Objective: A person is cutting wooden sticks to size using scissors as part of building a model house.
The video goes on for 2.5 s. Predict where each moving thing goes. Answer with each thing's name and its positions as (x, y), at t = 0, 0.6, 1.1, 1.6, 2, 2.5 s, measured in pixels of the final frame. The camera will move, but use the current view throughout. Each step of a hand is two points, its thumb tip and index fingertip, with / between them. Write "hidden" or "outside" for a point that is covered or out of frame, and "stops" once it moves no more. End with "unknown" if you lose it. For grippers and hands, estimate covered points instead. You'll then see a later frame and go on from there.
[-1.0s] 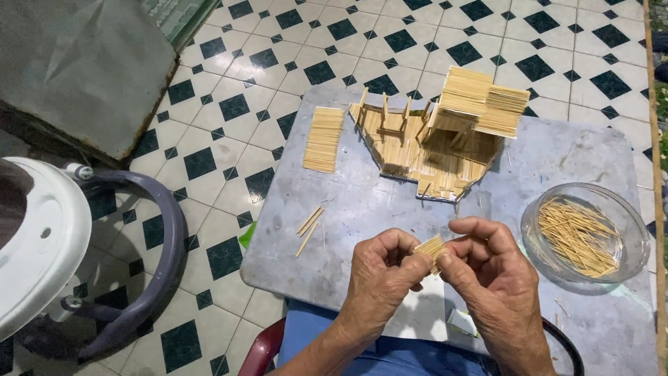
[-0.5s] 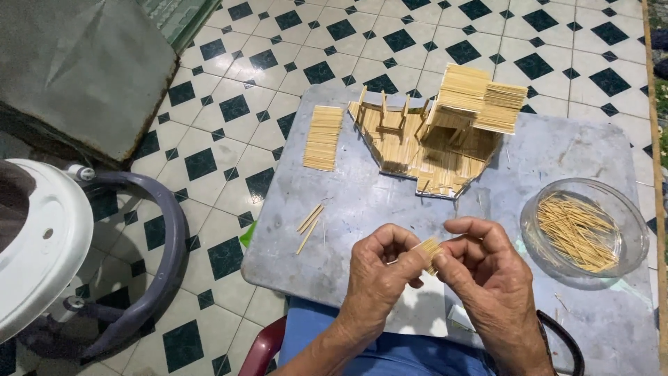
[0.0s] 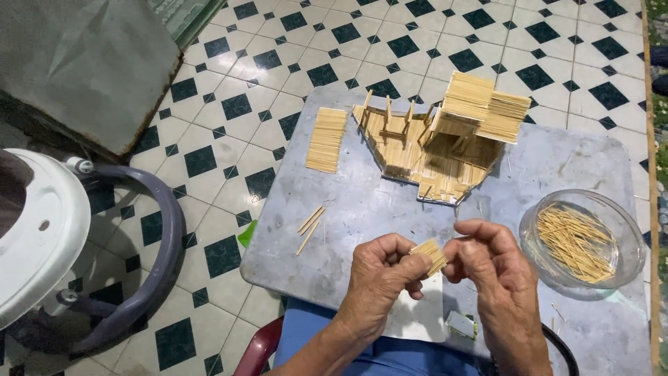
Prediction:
small panel of wooden sticks: (430, 256) (426, 252) (423, 238) (418, 237) (388, 226) (384, 228)
left hand: (430, 259)/(422, 268) (426, 256)/(422, 262) (419, 242)/(416, 244) (415, 241)/(412, 245) (383, 226)/(380, 232) (383, 233)/(379, 232)
right hand: (466, 242)/(456, 228) (435, 243)/(442, 223) (429, 246)/(435, 221) (426, 246)/(433, 220) (432, 243)/(439, 223) (437, 231)/(425, 244)

